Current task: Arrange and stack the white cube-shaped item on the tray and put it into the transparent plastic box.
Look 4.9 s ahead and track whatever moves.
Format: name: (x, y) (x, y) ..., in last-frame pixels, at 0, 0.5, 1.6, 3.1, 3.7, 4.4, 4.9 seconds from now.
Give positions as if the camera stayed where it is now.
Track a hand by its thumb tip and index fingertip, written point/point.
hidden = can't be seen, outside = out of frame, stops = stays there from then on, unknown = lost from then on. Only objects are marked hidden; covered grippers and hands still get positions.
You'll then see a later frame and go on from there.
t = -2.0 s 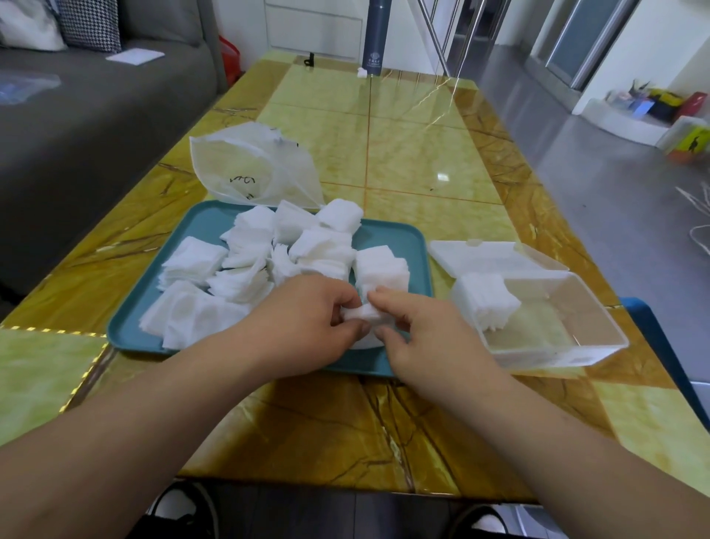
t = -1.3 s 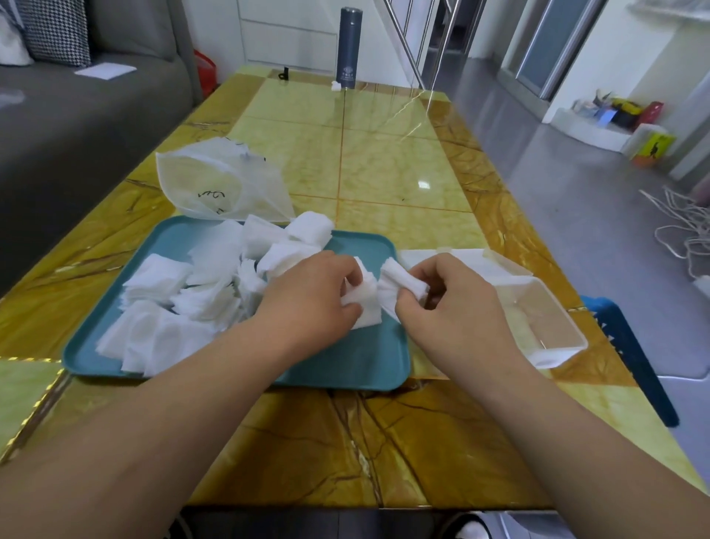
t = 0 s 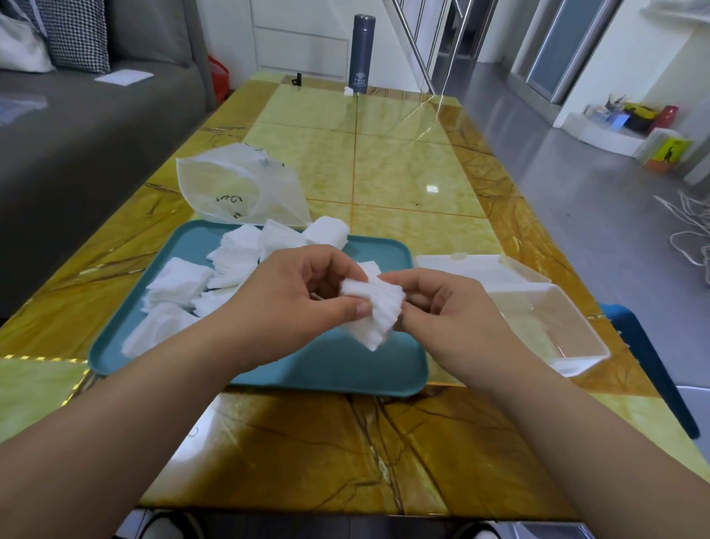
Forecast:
stack of white cotton pads: (374, 308) (368, 309) (340, 331) (537, 278) (526, 303) (503, 319) (514, 317)
left hand: (364, 308)/(364, 288) (360, 314)/(350, 274) (338, 350)/(330, 343) (483, 306)/(473, 271) (502, 345)/(486, 297) (498, 339)/(478, 295) (349, 308)/(361, 279)
right hand: (391, 303)/(377, 282) (367, 345)/(368, 293) (343, 348)/(346, 288) (538, 274)/(537, 273) (515, 307)/(537, 310) (517, 297)/(539, 332) (401, 302)/(382, 275)

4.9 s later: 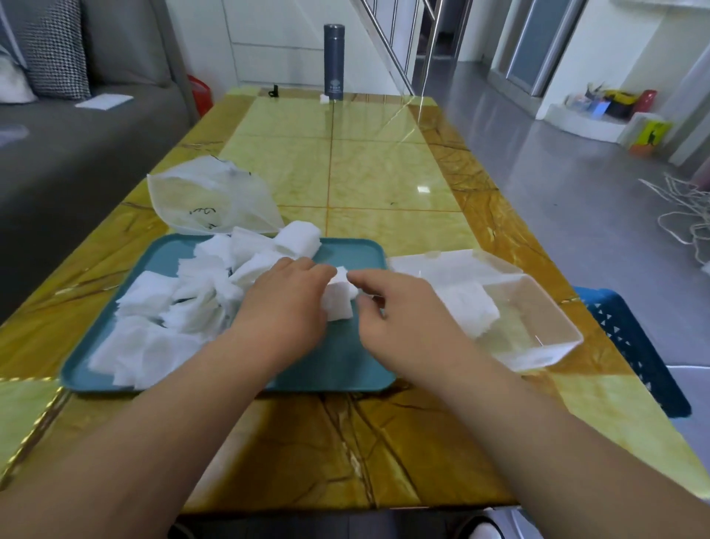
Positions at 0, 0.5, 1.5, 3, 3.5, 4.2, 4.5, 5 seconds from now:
stack of white cotton pads: (338, 296) (275, 317) (301, 309) (349, 286) (363, 287) (350, 293) (333, 296) (321, 318)
left hand: (319, 309)/(331, 279) (296, 319)/(290, 312) (306, 296)/(305, 287) (326, 306)/(334, 281) (334, 333)/(330, 323) (311, 325)/(299, 321) (319, 321)/(328, 311) (317, 318)/(312, 308)
right hand: (362, 298)/(345, 274) (301, 313)/(292, 297) (327, 304)/(304, 302) (364, 290)/(364, 288) (381, 286)/(372, 282) (364, 288)/(359, 284) (350, 302)/(338, 291) (351, 312)/(326, 308)

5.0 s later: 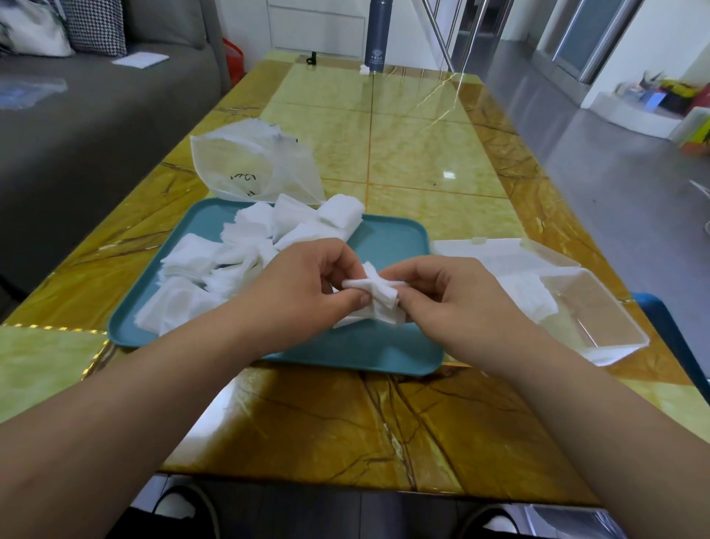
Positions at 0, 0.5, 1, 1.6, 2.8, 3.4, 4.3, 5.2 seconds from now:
stack of white cotton pads: (376, 296) (378, 314) (380, 313) (398, 302) (375, 314) (373, 305) (371, 283) (609, 265)
left hand: (366, 296)/(363, 285) (373, 329)/(364, 322) (374, 327)/(364, 325) (345, 298)/(345, 278) (362, 325)/(362, 308) (369, 323)/(353, 309) (356, 291)/(353, 257) (540, 287)/(542, 259)
right hand: (403, 293)/(378, 286) (398, 324)/(383, 304) (389, 333)/(390, 270) (403, 310)/(399, 301) (390, 314)/(369, 304) (388, 316)/(369, 290) (375, 289)/(374, 276) (609, 274)/(639, 300)

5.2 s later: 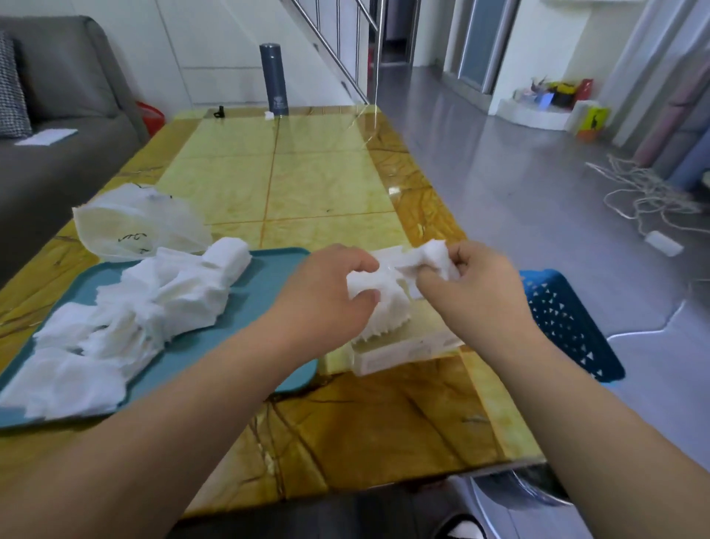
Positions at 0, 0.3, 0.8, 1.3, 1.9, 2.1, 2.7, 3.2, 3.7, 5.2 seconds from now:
stack of white cotton pads: (430, 260) (421, 275) (410, 280) (379, 320) (429, 292) stops
stack of white cotton pads: (191, 298) (191, 298) (191, 298) (191, 298) (219, 300) (218, 313) (237, 323) (253, 319) (262, 317) (242, 304)
thick cube of white cotton pads: (227, 257) (227, 257) (227, 257) (227, 257) (227, 257) (221, 268) (256, 272) (267, 266) stops
left hand: (377, 290)/(378, 265) (399, 326)/(401, 301) (395, 326)/(399, 296) (347, 317)/(353, 290) (197, 308)/(215, 293) (190, 318)/(210, 316) (195, 326)/(227, 303) (200, 315)/(221, 301) (235, 320)/(239, 287) (212, 300)/(197, 300)
right hand: (423, 269)/(447, 286) (424, 279)/(444, 286) (403, 301)/(413, 310) (387, 281)/(385, 291) (212, 281)/(215, 252) (227, 276)/(199, 250) (245, 266)/(224, 251) (236, 307)/(249, 279) (260, 316)/(264, 297) (254, 293)/(248, 276)

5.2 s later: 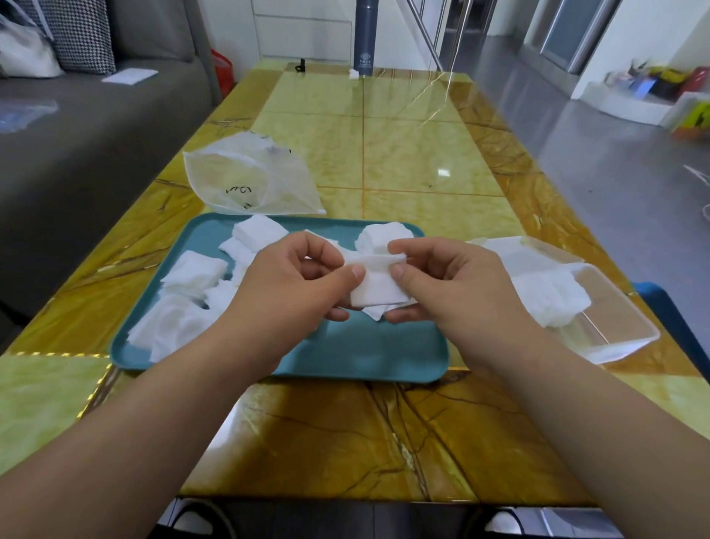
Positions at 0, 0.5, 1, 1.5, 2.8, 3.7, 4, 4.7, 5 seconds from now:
stack of white cotton pads: (377, 280) (386, 279) (419, 271) (422, 267) (386, 285) (441, 265) (420, 263) (389, 282) (389, 273)
left hand: (355, 271)/(339, 270) (365, 281)/(362, 275) (382, 292)/(363, 257) (360, 286)/(345, 257) (375, 284)/(365, 261) (373, 291)/(361, 254) (381, 293)/(375, 289) (374, 285)/(367, 285) (377, 283)/(362, 281)
right hand: (399, 271)/(391, 250) (402, 272)/(397, 246) (427, 264)/(426, 243) (428, 260)/(427, 240) (385, 292)/(382, 264) (436, 266)/(436, 262) (419, 272)/(419, 264) (402, 285)/(383, 268) (382, 294)/(383, 265)

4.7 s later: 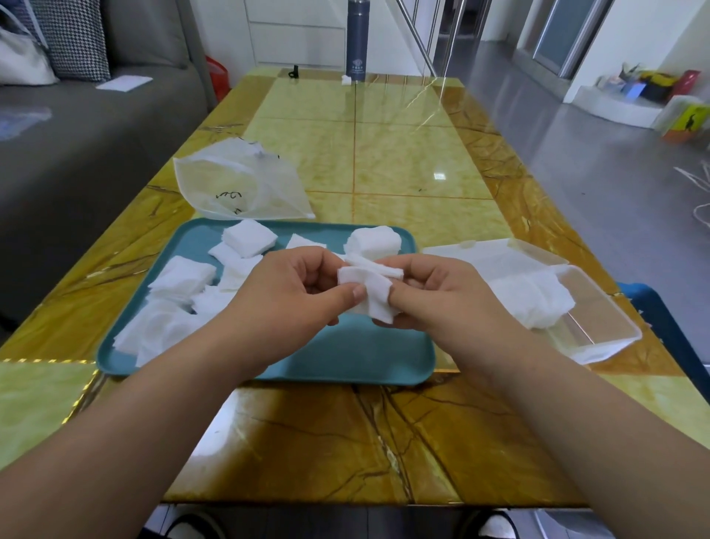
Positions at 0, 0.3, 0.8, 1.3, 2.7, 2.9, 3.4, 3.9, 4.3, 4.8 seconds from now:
stack of white cotton pads: (371, 286) (370, 276) (388, 281) (418, 262) (367, 292) (369, 292) (354, 320) (351, 318) (345, 318) (357, 283)
left hand: (358, 288)/(352, 288) (361, 286)/(346, 285) (376, 297)/(380, 287) (382, 294)/(371, 273) (350, 289)/(341, 285) (356, 295)/(344, 293) (354, 334)/(345, 322) (355, 336)/(343, 322) (352, 334)/(341, 323) (353, 285)/(349, 279)
right hand: (386, 288)/(367, 271) (365, 297)/(368, 268) (393, 288)/(376, 270) (431, 259)/(425, 248) (383, 296)/(368, 271) (380, 297)/(366, 272) (371, 330)/(351, 310) (368, 344)/(366, 284) (364, 300)/(359, 282) (347, 299)/(365, 271)

